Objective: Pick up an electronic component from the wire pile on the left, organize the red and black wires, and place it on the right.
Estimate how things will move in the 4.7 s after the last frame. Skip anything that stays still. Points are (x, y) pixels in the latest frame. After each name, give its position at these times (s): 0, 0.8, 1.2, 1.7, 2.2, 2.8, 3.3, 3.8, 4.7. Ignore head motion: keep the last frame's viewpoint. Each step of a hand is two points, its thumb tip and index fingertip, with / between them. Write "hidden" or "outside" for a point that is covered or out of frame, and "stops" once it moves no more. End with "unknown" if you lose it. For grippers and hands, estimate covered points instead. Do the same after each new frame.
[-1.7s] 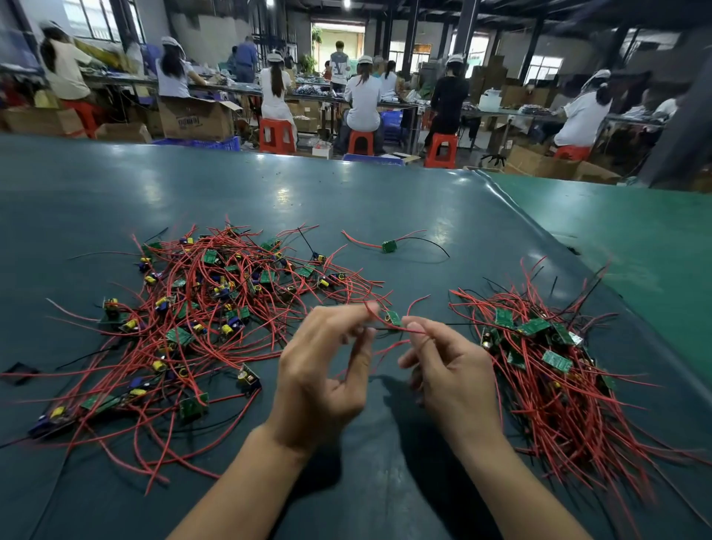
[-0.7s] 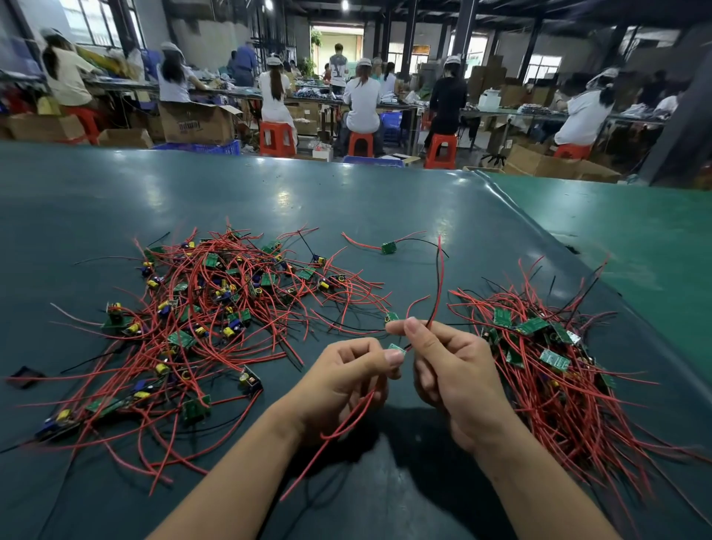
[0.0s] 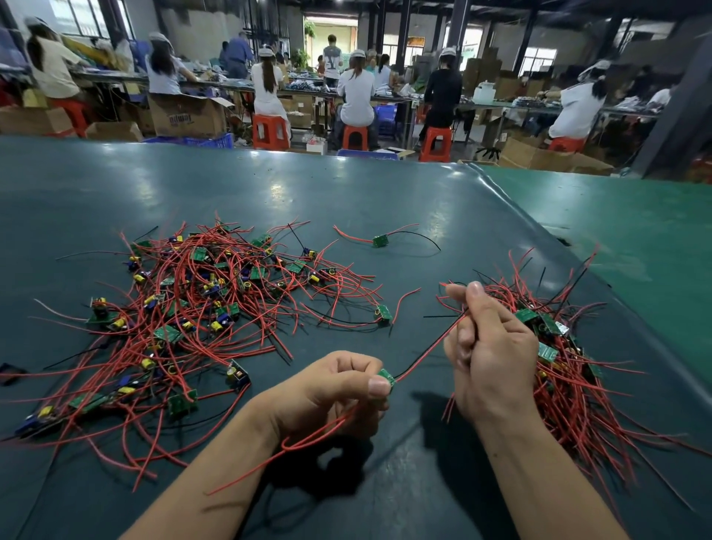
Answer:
small green circuit board with red and black wires: (385, 377) (379, 358) (378, 384) (360, 315) (375, 322) (379, 331) (376, 330) (378, 332) (326, 298)
left hand: (396, 394)/(358, 395) (387, 374)/(360, 382) (385, 389)/(356, 395) (368, 329)/(377, 319) (378, 338)/(389, 326) (384, 340)/(387, 329) (383, 340)/(384, 328) (389, 348)/(386, 330) (330, 304)/(328, 290)
right hand: (466, 284)/(442, 292) (404, 326)/(391, 331) (481, 286)/(481, 293) (369, 343)/(369, 307) (397, 314)/(384, 314) (435, 298)/(429, 332) (487, 286)/(475, 311) (399, 312)/(390, 321) (481, 296)/(460, 300)

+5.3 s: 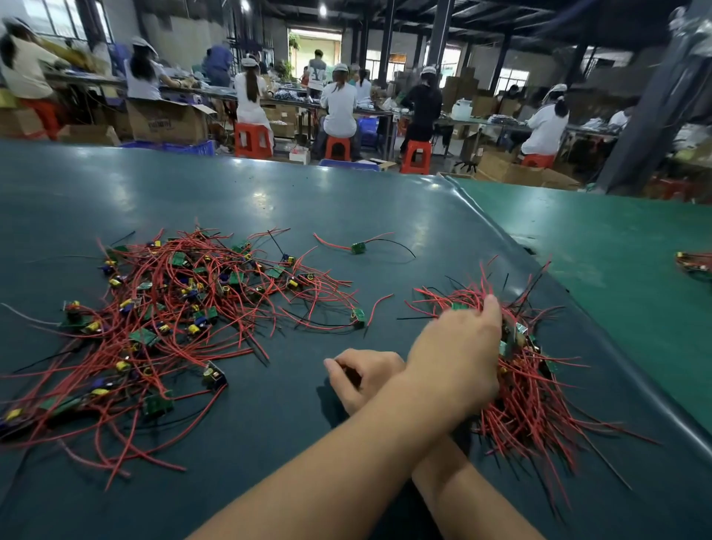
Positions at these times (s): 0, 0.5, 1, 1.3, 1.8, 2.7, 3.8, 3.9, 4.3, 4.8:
small green circuit board with red and black wires: (214, 376) (227, 360) (243, 341) (252, 329) (374, 342) (320, 346) (345, 382) (344, 385) (346, 389) (342, 381)

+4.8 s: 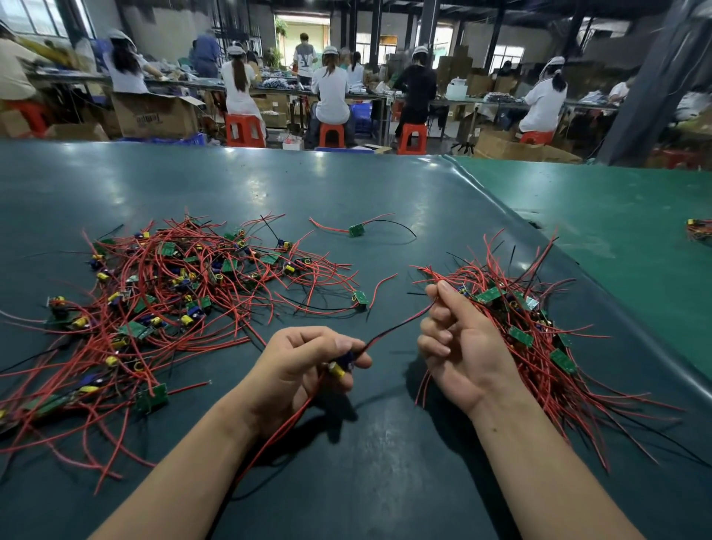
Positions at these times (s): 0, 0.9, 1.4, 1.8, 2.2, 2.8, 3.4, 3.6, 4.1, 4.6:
small green circuit board with red and black wires: (342, 363) (336, 340) (345, 324) (342, 327) (327, 322) (303, 305) (508, 341) stops
left hand: (347, 347)/(362, 356) (345, 335)/(358, 318) (341, 320)/(331, 314) (364, 336)/(345, 319) (350, 327)/(336, 317) (296, 306)/(293, 294) (456, 272)/(448, 274) (361, 301)/(357, 303) (204, 321)/(192, 308) (219, 320)/(208, 310)
right hand: (436, 283)/(427, 290) (446, 277)/(425, 279) (354, 325)/(343, 321) (358, 317)/(350, 333) (401, 292)/(385, 301) (442, 288)/(420, 307) (382, 341)/(367, 343) (357, 340)/(377, 364) (353, 334)/(364, 361) (357, 330)/(361, 358)

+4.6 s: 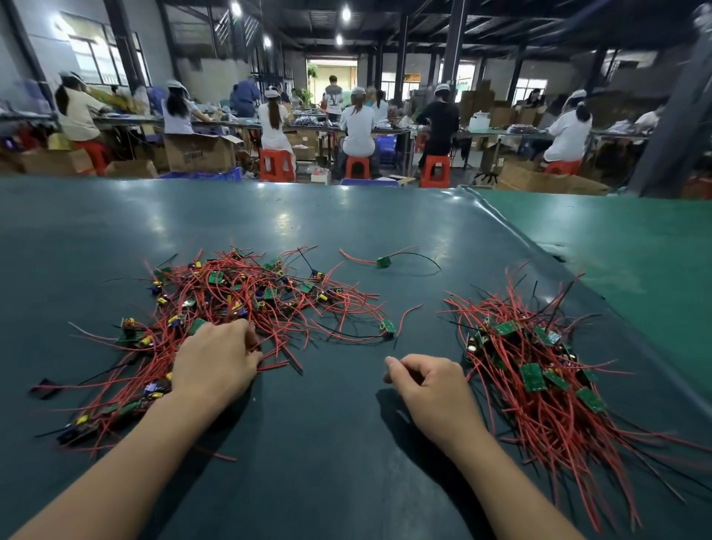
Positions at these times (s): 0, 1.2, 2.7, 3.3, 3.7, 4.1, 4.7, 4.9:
small green circuit board with red and black wires: hidden (335, 317) (396, 326) (391, 328) (381, 351) (385, 351) (376, 367) (375, 372)
left hand: (264, 344)/(254, 335) (342, 335)/(321, 305) (296, 314)/(330, 325) (407, 357)/(403, 335) (376, 351)/(386, 363) (387, 352)/(387, 370) (376, 369)/(374, 385) (374, 377)/(373, 390)
right hand: (388, 358)/(391, 385) (387, 346)/(381, 358) (409, 334)/(410, 327) (410, 338)/(406, 328) (415, 334)/(429, 323) (394, 339)/(384, 340) (446, 317)/(431, 335) (445, 315)/(433, 335)

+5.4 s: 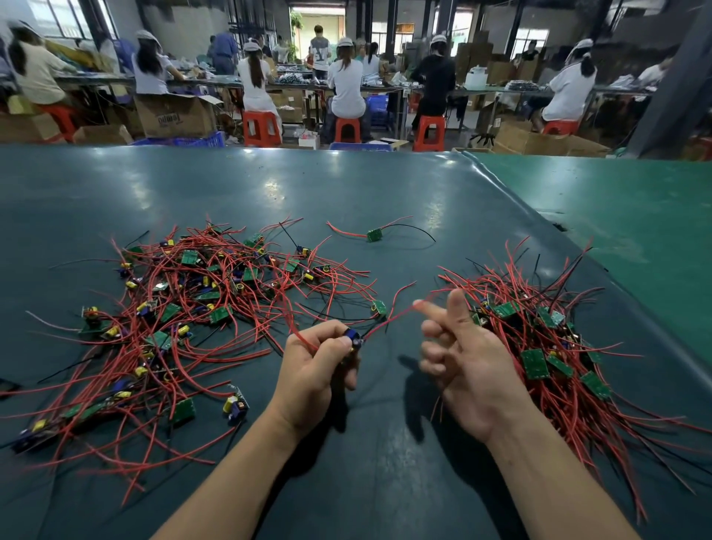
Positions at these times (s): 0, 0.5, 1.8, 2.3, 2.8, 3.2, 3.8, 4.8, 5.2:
small green circuit board with red and black wires: (353, 338) (353, 353) (375, 326) (394, 345) (395, 377) (370, 331) (416, 321) (556, 343) (556, 343)
left hand: (358, 345)/(357, 361) (353, 359)/(349, 373) (376, 338)/(358, 324) (403, 349)/(384, 345) (403, 376)/(373, 378) (380, 343)/(369, 317) (363, 327)/(355, 293) (295, 343)/(277, 325) (324, 343)/(307, 325)
right hand: (441, 294)/(408, 309) (435, 300)/(421, 310) (391, 332)/(380, 320) (425, 302)/(416, 313) (499, 285)/(486, 299) (513, 284)/(504, 282) (396, 320)/(398, 342) (395, 325)/(385, 350) (390, 327)/(382, 350)

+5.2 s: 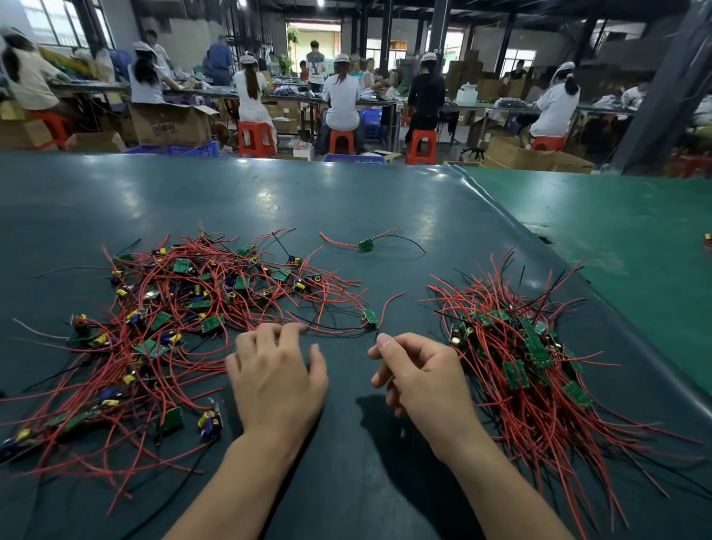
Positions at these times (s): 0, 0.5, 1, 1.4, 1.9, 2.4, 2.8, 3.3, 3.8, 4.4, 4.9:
small green circuit board with red and black wires: (209, 424) (209, 424) (209, 424) (286, 395) (373, 362) (375, 356) (324, 410) (350, 398) (359, 363) (372, 380) (383, 396)
left hand: (315, 352)/(298, 335) (309, 345)/(261, 326) (333, 351)/(276, 325) (317, 360)/(324, 314) (373, 361)/(370, 336) (374, 352)/(372, 357) (333, 327)/(345, 339) (332, 338)/(358, 311) (382, 369)/(378, 356) (374, 358)/(389, 380) (394, 404)/(414, 414)
right hand: (379, 337)/(371, 360) (369, 349)/(363, 373) (372, 346)/(366, 368) (371, 346)/(365, 370) (377, 339)/(365, 356) (384, 339)/(368, 349) (374, 365)/(350, 362) (343, 380)/(348, 369) (379, 339)/(381, 348) (371, 355)/(365, 353) (422, 316)/(413, 331)

